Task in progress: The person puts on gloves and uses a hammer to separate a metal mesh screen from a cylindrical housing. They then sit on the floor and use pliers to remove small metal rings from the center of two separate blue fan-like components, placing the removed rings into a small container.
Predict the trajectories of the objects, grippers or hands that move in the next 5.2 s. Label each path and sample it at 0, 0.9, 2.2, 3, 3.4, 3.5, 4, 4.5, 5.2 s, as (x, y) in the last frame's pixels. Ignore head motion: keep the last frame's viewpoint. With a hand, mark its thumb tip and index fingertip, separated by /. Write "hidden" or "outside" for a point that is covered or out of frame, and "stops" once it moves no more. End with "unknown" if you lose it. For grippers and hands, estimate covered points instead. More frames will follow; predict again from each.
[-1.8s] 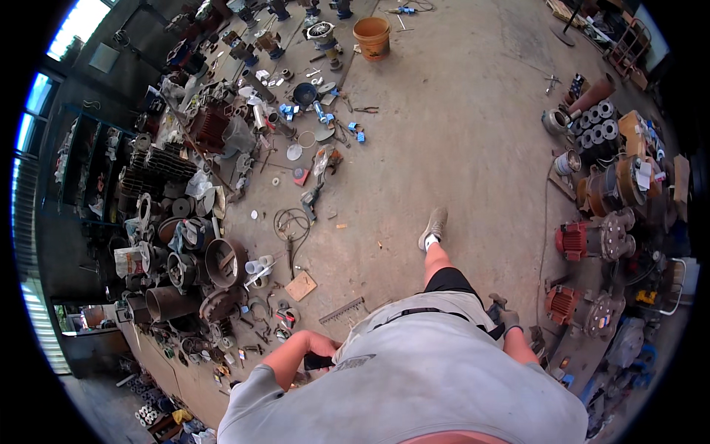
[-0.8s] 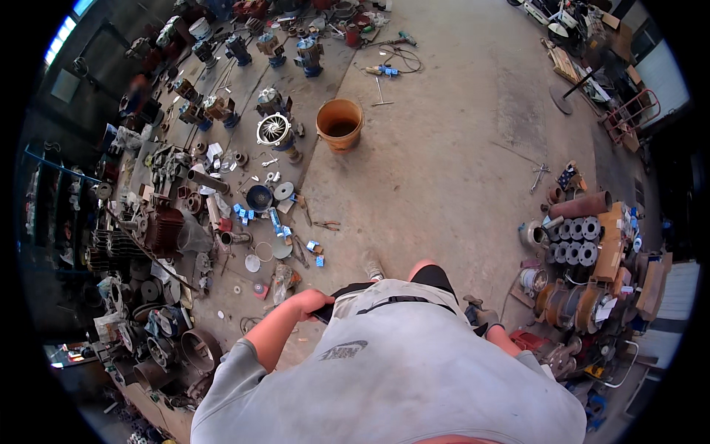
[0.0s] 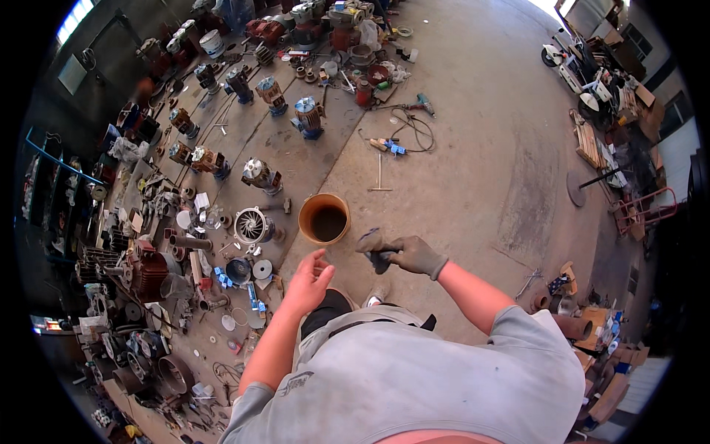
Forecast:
left hand: (331, 269)/(324, 255) (308, 148)/(306, 140) (335, 145)/(326, 142) (348, 298)/(356, 299) (364, 403)/(358, 406) (363, 413)/(358, 416) outside outside (294, 422)/(308, 407)
right hand: (387, 259)/(384, 253) (309, 162)/(314, 170) (327, 135)/(333, 151) (353, 297)/(353, 289) (376, 394)/(374, 380) (379, 408)/(376, 397) outside outside (343, 440)/(344, 436)

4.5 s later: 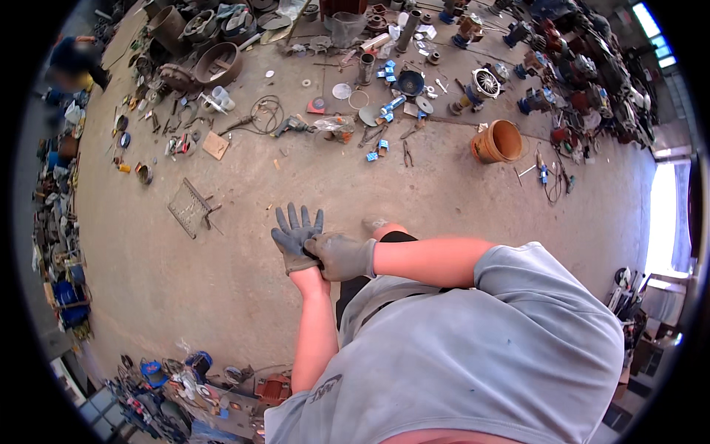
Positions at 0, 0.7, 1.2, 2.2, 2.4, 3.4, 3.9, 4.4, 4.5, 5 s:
left hand: (275, 235)/(280, 213) (414, 185)/(430, 192) (499, 132)/(503, 146) (566, 109)/(570, 114) (584, 107)/(589, 113) (559, 118)/(542, 117) (570, 103)/(567, 106) (574, 105)/(572, 109) stops
right hand: (320, 268)/(315, 255) (426, 255)/(425, 253) (502, 189)/(495, 193) (569, 143)/(563, 149) (581, 160)/(575, 167) (578, 175)/(577, 181) (556, 106)/(555, 109) (535, 104)/(535, 109) (533, 105)/(534, 110) (547, 105)/(547, 107)

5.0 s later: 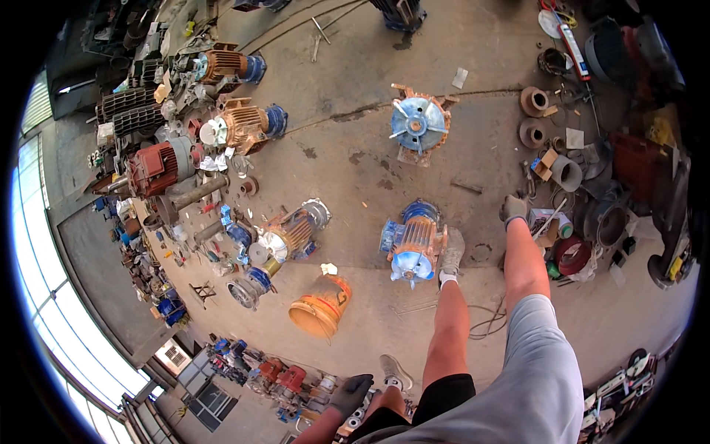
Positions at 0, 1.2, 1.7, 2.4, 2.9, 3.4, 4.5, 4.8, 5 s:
claw hammer: (525, 189) (262, 436) (269, 437) (232, 385) (210, 348) (195, 318) (193, 317) (179, 297) (170, 292)
left hand: (369, 383)/(369, 378) (306, 411)/(307, 398) (278, 416)/(275, 408) (299, 405)/(306, 406) (258, 381)/(264, 381) (221, 360)/(226, 360) (179, 317)/(182, 316) (175, 307)/(178, 307) (173, 303)/(175, 302)
right hand: (507, 198)/(511, 193) (276, 439)/(282, 433) (273, 436)/(276, 432) (234, 383)/(237, 378) (214, 335)/(216, 334) (200, 321)/(202, 321) (195, 324)/(196, 325) (180, 301)/(181, 300) (170, 296)/(172, 293)

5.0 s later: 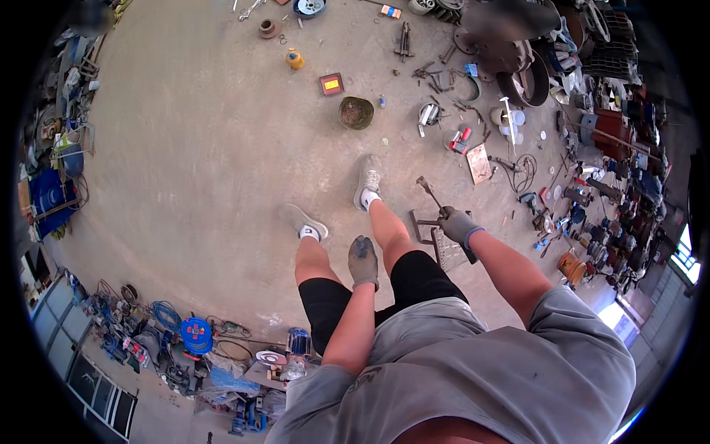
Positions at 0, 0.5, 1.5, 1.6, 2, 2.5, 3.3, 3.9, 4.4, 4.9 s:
claw hammer: (438, 206) (423, 209) (209, 82) (207, 81) (213, 53) (229, 61) (225, 70) stops
yellow squeeze bottle with blue cap: (294, 59) (294, 59) (294, 59) (294, 59) (289, 55) (305, 52) (338, 51) (364, 52) stops
pale blue fan-like disc: (311, 6) (311, 6) (311, 6) (311, 6) (311, 6) (311, 6) (311, 6) (310, 5) outside outside
left hand: (368, 243)/(363, 240) (323, 263)/(318, 252) (207, 72)/(215, 74) (208, 69)/(214, 73) (223, 42)/(228, 45) (240, 53)/(241, 57) (229, 70)/(227, 66) (227, 76)/(228, 70) stops
right hand: (439, 221)/(441, 214) (422, 220)/(427, 221) (239, 62)/(246, 53) (268, 56)/(271, 43) (295, 64)/(291, 58) (302, 59)/(321, 50) (338, 31)/(347, 22) (304, 13)/(315, 4) (317, 7)/outside (317, 3)/outside

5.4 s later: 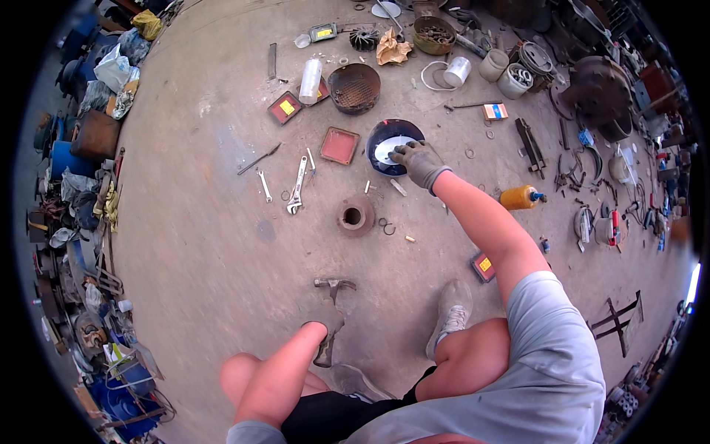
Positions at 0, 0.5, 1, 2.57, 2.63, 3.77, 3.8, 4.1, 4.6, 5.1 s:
claw hammer: (330, 313) (330, 315) (329, 316) (312, 312) (311, 312) (312, 312) (314, 311) (328, 295) (358, 288) (358, 288)
rusty perforated metal sieve bowl: (354, 88) (354, 88) (350, 86) (427, 254) stops
small metal part: hidden hidden hidden hidden hidden hidden hidden (413, 261) (405, 292) (394, 297)
left hand: (338, 314)/(329, 304) (337, 314)/(329, 306) (337, 315)/(329, 306) (323, 310)/(316, 291) (322, 311)/(315, 292) (321, 307)/(316, 296) (324, 306)/(319, 296) (335, 288)/(329, 281) (395, 291)/(395, 290) (388, 289)/(393, 297)
right hand: (409, 162)/(393, 155) (361, 120)/(358, 90) (370, 114)/(367, 109) (441, 282)/(438, 273) (441, 282)/(438, 273) (411, 265)/(405, 258) (413, 264)/(406, 256) (416, 264)/(409, 256) (411, 299)/(411, 293) (405, 309)/(410, 299)

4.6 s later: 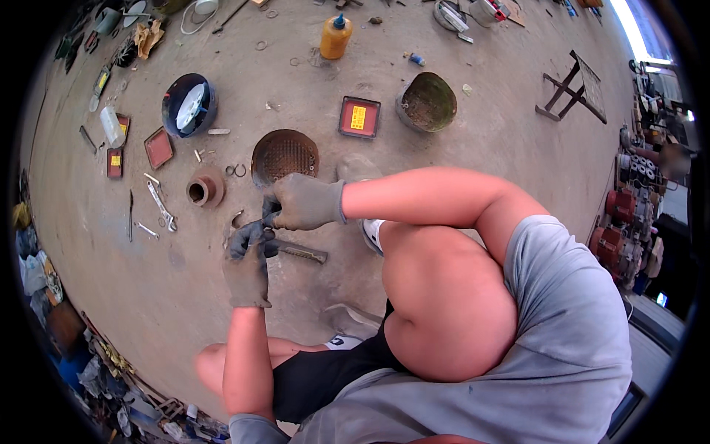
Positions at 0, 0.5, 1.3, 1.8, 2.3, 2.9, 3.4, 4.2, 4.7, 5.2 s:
small metal part: (267, 220) (265, 232) (277, 259) (256, 258) (220, 308) (227, 296) hidden hidden hidden hidden
left hand: (254, 228)/(261, 225) (257, 229)/(269, 232) (266, 255)/(263, 246) (249, 266)/(245, 260) (207, 307)/(216, 298) (214, 300)/(230, 312) (223, 300)/(249, 296) unknown
right hand: (275, 223)/(276, 216) (279, 236)/(282, 221) (283, 272)/(286, 265) (262, 267)/(269, 269) (235, 300)/(223, 299) (238, 302)/(241, 297) (192, 366)/(192, 333) unknown

